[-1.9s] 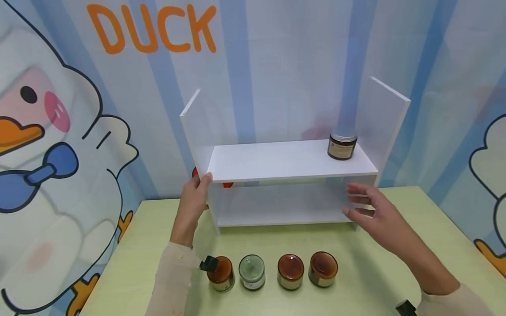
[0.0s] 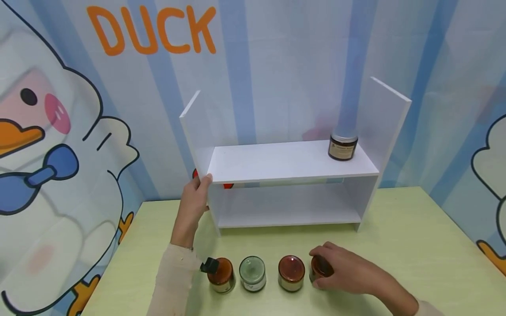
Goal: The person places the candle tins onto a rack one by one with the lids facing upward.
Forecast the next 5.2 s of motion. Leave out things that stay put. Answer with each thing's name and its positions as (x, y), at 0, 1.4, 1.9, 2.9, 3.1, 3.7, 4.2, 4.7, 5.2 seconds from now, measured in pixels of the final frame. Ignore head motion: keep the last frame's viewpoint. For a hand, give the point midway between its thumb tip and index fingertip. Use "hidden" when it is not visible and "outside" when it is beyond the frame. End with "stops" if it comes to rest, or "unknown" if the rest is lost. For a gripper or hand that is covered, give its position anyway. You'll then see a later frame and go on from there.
right hand: (306, 261) (308, 265) (314, 267) (316, 263) (317, 264) stops

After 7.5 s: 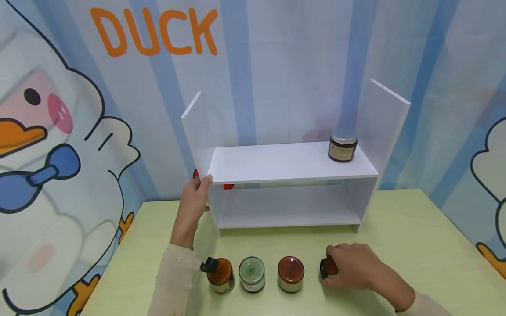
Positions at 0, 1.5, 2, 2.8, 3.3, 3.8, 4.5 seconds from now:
right hand: (321, 264) (314, 254) (319, 253) (324, 255) (328, 255) stops

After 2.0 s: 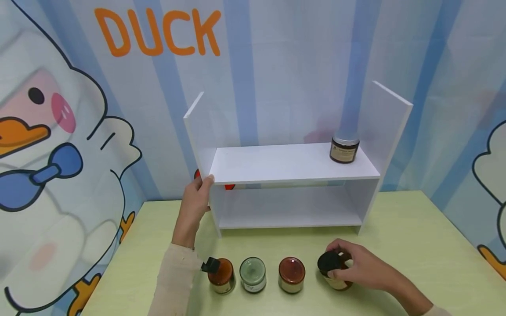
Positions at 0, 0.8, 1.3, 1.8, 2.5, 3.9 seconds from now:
right hand: (320, 254) (325, 256) (329, 256) (330, 256) (329, 258) (330, 252)

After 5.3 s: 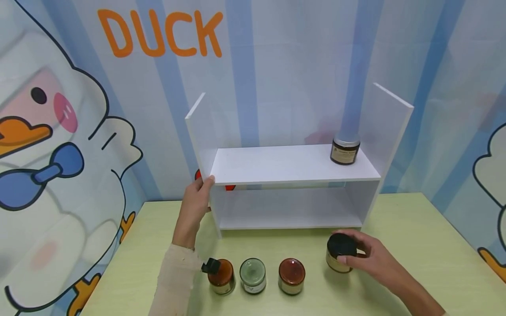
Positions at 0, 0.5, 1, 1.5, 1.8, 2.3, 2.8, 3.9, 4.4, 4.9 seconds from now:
amber candle jar with black lid: (341, 252) (340, 247) (339, 242) (341, 234) (341, 230) (339, 222) (339, 214) (338, 199) (339, 191) (337, 184)
right hand: (330, 237) (330, 232) (330, 227) (331, 219) (330, 216) (329, 208) (329, 200) (330, 187) (331, 179) (330, 173)

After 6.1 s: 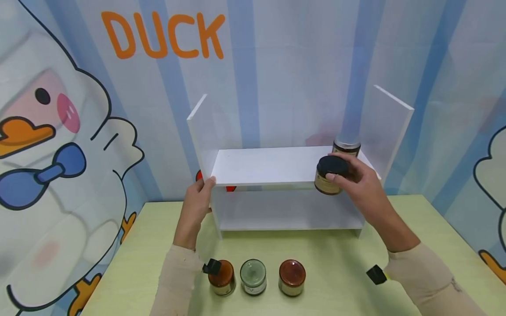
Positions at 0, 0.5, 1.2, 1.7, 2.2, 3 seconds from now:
amber candle jar with black lid: (331, 175) (330, 172) (326, 170) (323, 168) stops
right hand: (323, 164) (320, 161) (317, 160) (315, 159) (313, 158) (309, 157)

